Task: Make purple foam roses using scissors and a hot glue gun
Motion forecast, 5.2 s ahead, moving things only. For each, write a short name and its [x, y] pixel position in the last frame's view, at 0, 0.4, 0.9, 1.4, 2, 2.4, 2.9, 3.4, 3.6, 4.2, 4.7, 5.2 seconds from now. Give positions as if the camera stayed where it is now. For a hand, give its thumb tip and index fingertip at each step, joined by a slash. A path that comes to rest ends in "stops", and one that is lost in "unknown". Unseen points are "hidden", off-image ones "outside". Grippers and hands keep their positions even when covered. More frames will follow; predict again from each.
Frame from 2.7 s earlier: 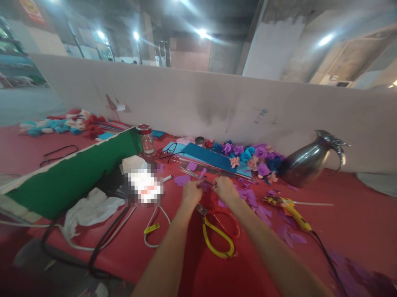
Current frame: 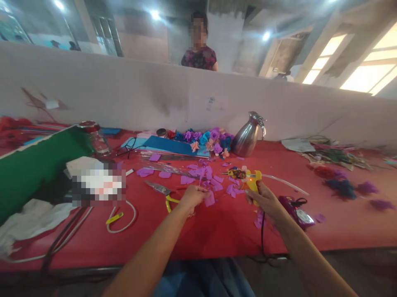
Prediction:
yellow hot glue gun: [250, 178] [242, 201] [233, 203] [234, 201] [238, 200] [235, 201] [235, 203] [235, 201] [237, 200] [240, 200] [239, 168] [236, 167]
purple foam rosebud on a wire stem: [202, 175] hidden hidden hidden hidden hidden hidden hidden hidden hidden [192, 164] [190, 167]
purple foam petal: [210, 199] [212, 200] [210, 199] [211, 198] [211, 199] [210, 199] [211, 200] [211, 199] [211, 199] [212, 200] [204, 179] [195, 171]
left hand: [214, 192]/[210, 196] [212, 195]/[212, 196] [211, 197]/[210, 197] [207, 200]/[210, 199] [208, 200]/[210, 199] [207, 201]/[210, 199] [207, 200]/[210, 198] [207, 200]/[210, 198] [208, 200]/[210, 198] [208, 200]/[211, 198] [199, 177]/[201, 174] [189, 173]/[194, 166]
right hand: [245, 190]/[250, 189] [241, 215]/[240, 209] [233, 215]/[231, 204] [234, 214]/[232, 204] [239, 212]/[237, 203] [236, 213]/[234, 205] [236, 215]/[234, 207] [237, 212]/[235, 203] [238, 211]/[236, 203] [242, 212]/[240, 204] [239, 170]/[241, 177] [200, 175]/[191, 172]

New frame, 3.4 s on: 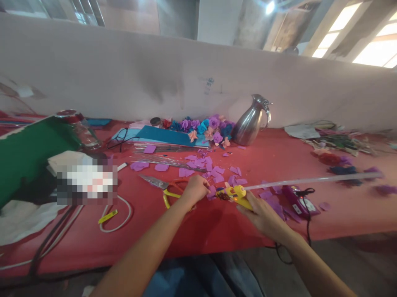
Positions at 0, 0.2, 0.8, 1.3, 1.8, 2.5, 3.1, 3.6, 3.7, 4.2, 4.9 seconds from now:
yellow hot glue gun: [238, 194] [240, 193] [243, 193] [242, 158] [238, 157] stops
purple foam rosebud on a wire stem: hidden hidden hidden [190, 155] [188, 159] [182, 149] [189, 151] [191, 152] [192, 152] [195, 154] [195, 157]
purple foam petal: [212, 192] [212, 192] [213, 193] [204, 172] [193, 164] [196, 162] [197, 155] stops
left hand: [208, 193]/[210, 191] [208, 193]/[210, 191] [208, 193]/[211, 191] [198, 169]/[200, 166] [187, 165]/[192, 158] [183, 157]/[187, 159] [187, 158]/[185, 160] [192, 160]/[189, 163] [192, 161]/[189, 164] [195, 162]/[190, 164] [196, 164]/[194, 163]
right hand: [240, 206]/[237, 196] [241, 205]/[239, 196] [246, 205]/[243, 196] [240, 161]/[243, 168] [199, 167]/[189, 165] [198, 160]/[197, 164] [202, 152]/[201, 157] stops

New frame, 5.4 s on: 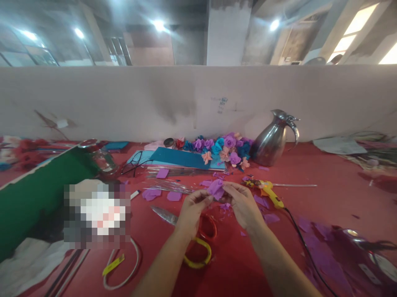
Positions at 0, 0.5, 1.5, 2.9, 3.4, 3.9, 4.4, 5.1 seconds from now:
right hand: [223, 185]/[220, 188] [222, 193]/[218, 190] [218, 191]/[215, 188] [218, 191]/[215, 189] [219, 189]/[218, 191] [218, 192]/[216, 192] [219, 190]/[217, 193] [215, 193]/[215, 197]

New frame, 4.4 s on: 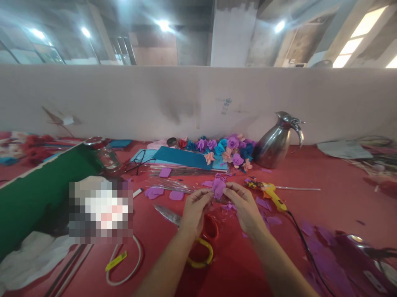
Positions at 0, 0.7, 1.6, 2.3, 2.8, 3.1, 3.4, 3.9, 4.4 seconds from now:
right hand: [222, 191]/[220, 193] [219, 193]/[218, 197] [218, 195]/[215, 193] [216, 196]/[212, 190] [217, 195]/[217, 190] [215, 198]/[216, 196] [212, 198]/[211, 195] [211, 199]/[209, 196] [213, 195]/[214, 190]

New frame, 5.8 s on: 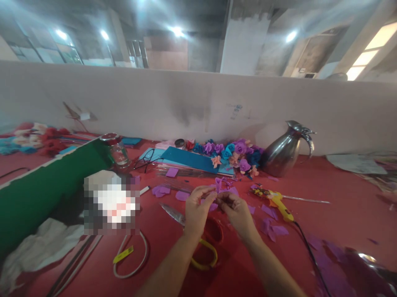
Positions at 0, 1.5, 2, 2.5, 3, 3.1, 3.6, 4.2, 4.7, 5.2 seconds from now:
purple foam rosebud on a wire stem: [218, 186] [219, 188] [220, 190] [220, 191] [213, 187] [210, 185] [216, 190] [200, 176] [194, 176] [202, 179]
left hand: [216, 194]/[215, 190] [218, 196]/[220, 194] [221, 197]/[224, 197] [222, 198]/[225, 193] [215, 193]/[216, 193] [215, 193]/[216, 192] [220, 197]/[222, 197] [203, 186]/[203, 191] [203, 183]/[201, 185] [211, 190]/[207, 193]
right hand: [216, 200]/[216, 200] [217, 202]/[217, 202] [219, 204]/[219, 203] [220, 205]/[218, 203] [226, 192]/[225, 204] [228, 192]/[226, 206] [217, 201]/[214, 199] [230, 191]/[227, 202] [216, 202]/[213, 198] [215, 207]/[210, 207]

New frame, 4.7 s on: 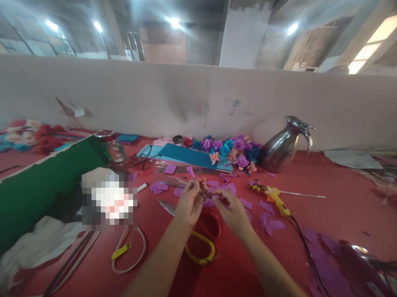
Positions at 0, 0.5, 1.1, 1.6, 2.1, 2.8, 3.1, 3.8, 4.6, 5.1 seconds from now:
yellow hot glue gun: [274, 194] [274, 194] [274, 194] [274, 194] [274, 194] [274, 194] [274, 193] [308, 205] [283, 249] [280, 247]
purple foam rosebud on a wire stem: [191, 173] [199, 176] [208, 199] [163, 177] [158, 176] [195, 182] [199, 184] [219, 195] hidden hidden
purple foam petal: hidden hidden [180, 193] [180, 193] [177, 190] [213, 200] [220, 203] [245, 224] [243, 236] [241, 233]
left hand: [200, 180]/[198, 182] [208, 187]/[204, 190] [224, 196]/[227, 207] [172, 174]/[174, 176] [170, 178]/[171, 175] [210, 193]/[209, 193] [215, 196]/[213, 195] [235, 214]/[234, 215] [236, 228]/[238, 230] [233, 235]/[236, 227]
right hand: [213, 199]/[210, 195] [212, 203]/[207, 204] [236, 184]/[230, 202] [197, 199]/[193, 201] [187, 191]/[185, 192] [243, 194]/[240, 193] [275, 202]/[279, 204] [296, 211]/[296, 208] [281, 263]/[284, 261] [279, 260]/[278, 254]

